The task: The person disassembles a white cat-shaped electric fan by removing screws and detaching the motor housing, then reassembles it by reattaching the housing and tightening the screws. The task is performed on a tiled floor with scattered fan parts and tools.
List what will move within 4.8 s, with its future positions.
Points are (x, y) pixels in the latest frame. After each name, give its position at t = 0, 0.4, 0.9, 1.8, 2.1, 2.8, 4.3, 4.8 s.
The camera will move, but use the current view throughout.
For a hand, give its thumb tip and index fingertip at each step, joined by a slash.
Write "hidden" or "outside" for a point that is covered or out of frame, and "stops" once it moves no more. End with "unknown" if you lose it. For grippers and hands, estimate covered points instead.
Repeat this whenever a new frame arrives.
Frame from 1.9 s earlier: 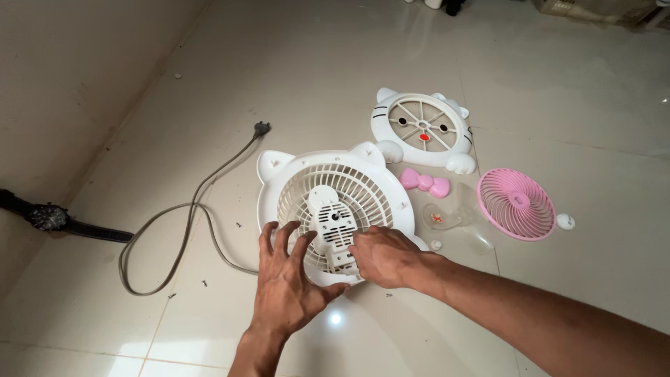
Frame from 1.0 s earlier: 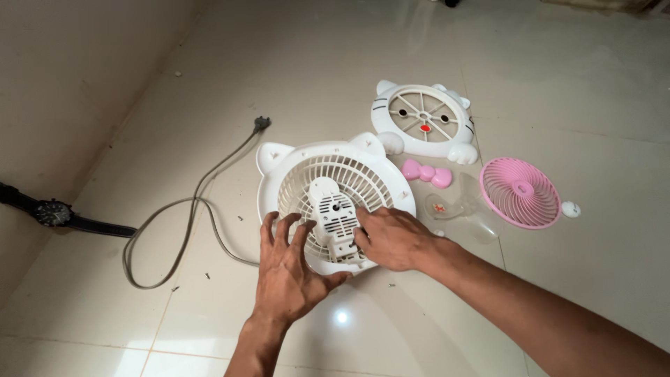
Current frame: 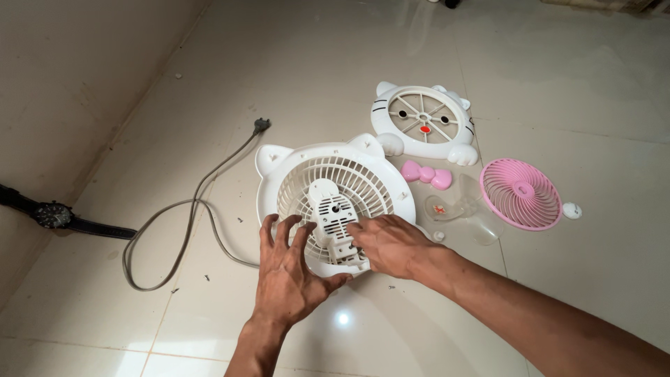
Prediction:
black-handled screwdriver: (354, 244) hidden hidden hidden hidden (357, 244) (357, 241) (360, 230)
right hand: (374, 252)/(359, 234) (365, 254)/(337, 225) (359, 247)/(349, 225) (362, 248)/(352, 227) (368, 251)/(355, 226) (369, 247)/(352, 234) (366, 245)/(353, 229) (360, 235)/(365, 232)

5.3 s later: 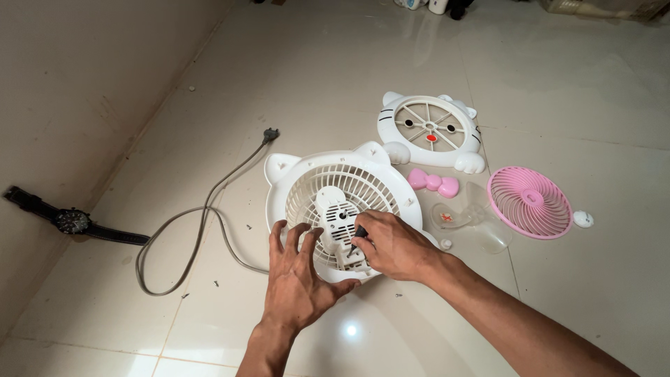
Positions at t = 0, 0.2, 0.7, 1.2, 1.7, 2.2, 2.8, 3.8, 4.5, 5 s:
black-handled screwdriver: (358, 237) (357, 240) (353, 249) stops
left hand: (354, 289)/(319, 225) (350, 289)/(321, 226) (339, 287)/(321, 235) (337, 287)/(315, 229) stops
right hand: (355, 242)/(360, 233) (351, 246)/(364, 239) (353, 240)/(371, 246) (357, 245)/(365, 241) (357, 245)/(363, 237) (355, 250)/(355, 239) (354, 251)/(354, 239) (359, 253)/(353, 244) (365, 257)/(346, 232) (365, 256)/(349, 237)

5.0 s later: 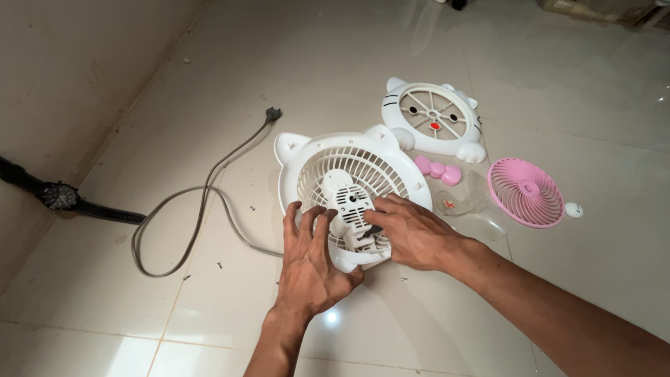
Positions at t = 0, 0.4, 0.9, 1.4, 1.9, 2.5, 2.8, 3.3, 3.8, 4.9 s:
black-handled screwdriver: (371, 231) (371, 233) (368, 235) (370, 235) (370, 234) (370, 231) (370, 231) (379, 185) (247, 220) (227, 291)
left hand: (356, 271)/(330, 211) (357, 270)/(333, 210) (357, 270)/(332, 211) (357, 269)/(333, 211) (358, 269)/(334, 211) (358, 269)/(334, 209) (362, 274)/(335, 207) (320, 206)/(316, 181) (164, 253)/(167, 239) (180, 320)/(177, 304)
right hand: (384, 238)/(368, 219) (384, 233)/(381, 211) (380, 229)/(385, 221) (376, 225)/(385, 227) (375, 225)/(385, 227) (387, 235)/(372, 223) (388, 233)/(373, 223) (403, 186)/(393, 175) (262, 240)/(249, 218) (233, 300)/(226, 280)

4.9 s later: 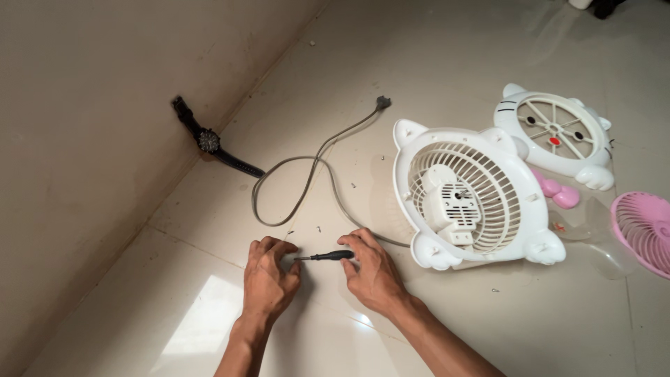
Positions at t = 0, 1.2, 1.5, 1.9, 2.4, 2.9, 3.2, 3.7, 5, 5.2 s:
left hand: (296, 266)/(295, 252) (485, 226)/(462, 177) (470, 232)/(448, 183) (459, 231)/(444, 187) (461, 237)/(451, 185) (460, 237)/(449, 186) (467, 233)/(458, 186) (456, 217)/(457, 206) (457, 218)/(460, 201) (461, 217)/(458, 208)
right hand: (343, 262)/(339, 244) (503, 214)/(505, 189) (491, 219)/(490, 187) (485, 221)/(483, 191) (480, 222)/(487, 194) (482, 231)/(491, 192) (482, 229)/(490, 192) (482, 229)/(489, 205) (484, 229)/(490, 208) (484, 231)/(488, 211)

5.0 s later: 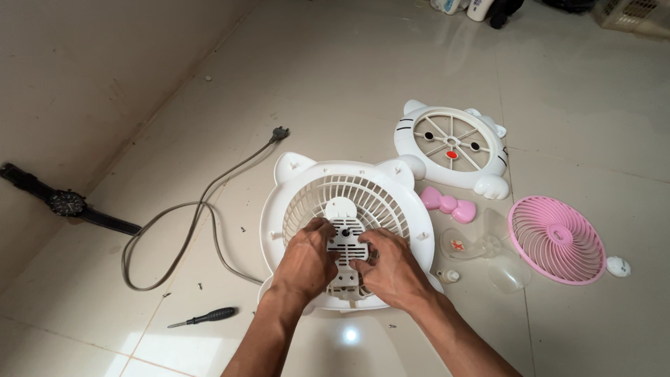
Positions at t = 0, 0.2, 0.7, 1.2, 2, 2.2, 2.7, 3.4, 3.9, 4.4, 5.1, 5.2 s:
long silver screw: hidden hidden hidden hidden hidden hidden hidden hidden hidden hidden (311, 206) (285, 210)
left hand: (329, 256)/(332, 235) (331, 254)/(330, 244) (332, 259)/(331, 244) (331, 274)/(333, 245) (331, 277)/(329, 233) (332, 275)/(330, 236) (331, 277)/(327, 240) (334, 273)/(319, 220) (334, 273)/(322, 224) (340, 261)/(328, 220) (277, 230)/(273, 218) (239, 243)/(234, 229)
right hand: (353, 265)/(360, 240) (354, 266)/(360, 243) (352, 266)/(361, 247) (356, 278)/(360, 244) (352, 275)/(359, 239) (352, 275)/(358, 240) (355, 276)/(358, 239) (356, 280)/(363, 243) (364, 246)/(365, 241) (383, 227)/(382, 225) (332, 203)/(325, 203) (297, 212)/(291, 214)

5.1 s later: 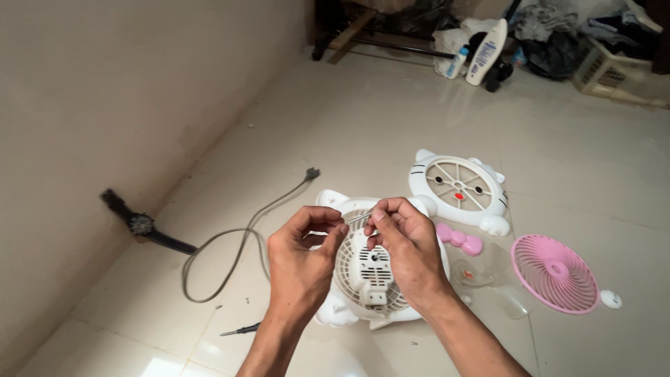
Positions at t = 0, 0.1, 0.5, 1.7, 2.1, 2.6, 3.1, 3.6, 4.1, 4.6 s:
long silver screw: (357, 219) (340, 219) (259, 234) (212, 306) (215, 312) (220, 313) stops
left hand: (343, 226)/(339, 219) (321, 232)/(316, 224) (224, 253)/(224, 239) (176, 310)/(183, 308) (180, 321)/(188, 310) (184, 291)/(186, 289) (324, 239)/(326, 236) (357, 265)/(365, 253) (357, 267)/(363, 260) (355, 270)/(365, 264)
right hand: (377, 212)/(371, 213) (357, 214)/(351, 217) (261, 232)/(257, 230) (213, 307)/(212, 308) (216, 311)/(214, 311) (215, 290)/(214, 280) (358, 240)/(360, 227) (386, 266)/(394, 245) (375, 281)/(387, 248) (376, 282)/(389, 250)

